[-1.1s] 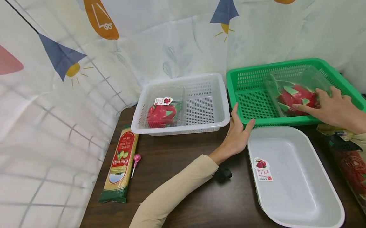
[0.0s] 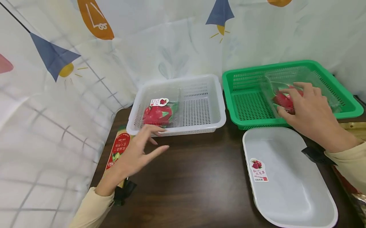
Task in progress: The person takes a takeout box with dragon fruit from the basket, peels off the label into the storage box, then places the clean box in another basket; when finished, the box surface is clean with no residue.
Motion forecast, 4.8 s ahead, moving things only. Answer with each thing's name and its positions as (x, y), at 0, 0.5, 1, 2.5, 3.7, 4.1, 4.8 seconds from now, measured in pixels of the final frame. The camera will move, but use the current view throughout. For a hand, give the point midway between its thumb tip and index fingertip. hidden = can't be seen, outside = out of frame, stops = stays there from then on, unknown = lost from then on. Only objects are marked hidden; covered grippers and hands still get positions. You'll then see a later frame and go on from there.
clear plastic box with dragon fruit: (160, 108) (160, 108) (160, 108) (160, 109) (164, 105) (173, 91) (196, 137)
white and red dragon fruit label: (160, 102) (160, 102) (160, 102) (158, 101) (160, 96) (169, 80) (190, 123)
left hand: (160, 141) (129, 121) (132, 121) (132, 122) (133, 122) (132, 122) (130, 125)
right hand: (279, 102) (222, 112) (190, 106) (171, 104) (172, 94) (187, 79) (214, 107)

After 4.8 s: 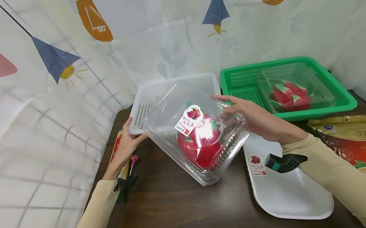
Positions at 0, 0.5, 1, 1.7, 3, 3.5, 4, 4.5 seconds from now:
clear plastic box with dragon fruit: (196, 133) (208, 162) (207, 171) (205, 177) (196, 163) (197, 160) (197, 156) (198, 154)
white and red dragon fruit label: (190, 120) (200, 152) (200, 163) (197, 170) (192, 158) (194, 154) (194, 150) (194, 148)
left hand: (131, 124) (118, 126) (160, 144) (165, 144) (157, 145) (160, 143) (160, 140) (161, 140)
right hand: (213, 104) (221, 129) (216, 139) (209, 143) (212, 142) (215, 139) (216, 134) (216, 131)

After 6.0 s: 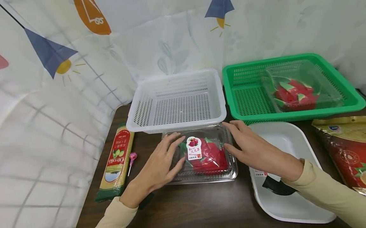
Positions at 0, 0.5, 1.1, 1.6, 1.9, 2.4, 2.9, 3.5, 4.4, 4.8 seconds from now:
white and red dragon fruit label: (194, 148) (194, 148) (194, 148) (193, 147) (193, 149) (192, 155) (220, 168) (267, 154) (276, 155) (276, 156)
right hand: (217, 136) (194, 142) (185, 145) (181, 139) (182, 143) (184, 157) (211, 165) (263, 150) (271, 152) (269, 153)

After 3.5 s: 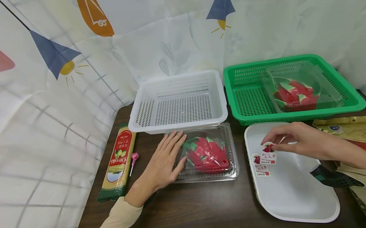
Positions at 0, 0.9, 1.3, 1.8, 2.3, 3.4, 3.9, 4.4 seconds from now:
white and red dragon fruit label: (268, 154) (277, 155) (278, 156) (277, 156) (278, 157) hidden (278, 154) (278, 154)
right hand: (264, 150) (272, 152) (270, 153) (269, 150) (269, 154) (232, 138) (222, 145) (223, 145)

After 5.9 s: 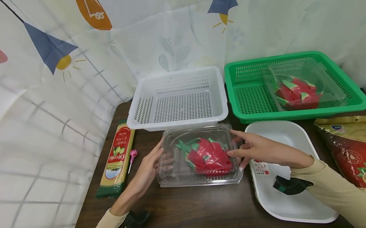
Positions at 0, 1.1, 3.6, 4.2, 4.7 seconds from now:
clear plastic box with dragon fruit: (200, 156) (203, 150) (258, 115) (275, 81) (269, 80)
left hand: (157, 143) (154, 136) (180, 123) (230, 128) (241, 108)
right hand: (225, 142) (236, 131) (268, 80) (299, 61) (295, 61)

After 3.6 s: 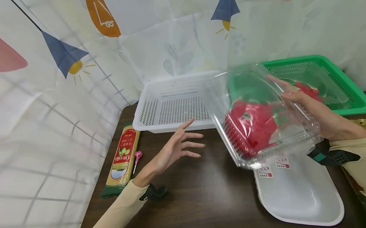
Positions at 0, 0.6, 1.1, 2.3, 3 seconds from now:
clear plastic box with dragon fruit: (260, 117) (276, 84) (271, 84) (266, 88) (266, 89)
left hand: (184, 125) (233, 130) (243, 110) (240, 106) (241, 107)
right hand: (269, 83) (300, 65) (296, 65) (285, 63) (283, 70)

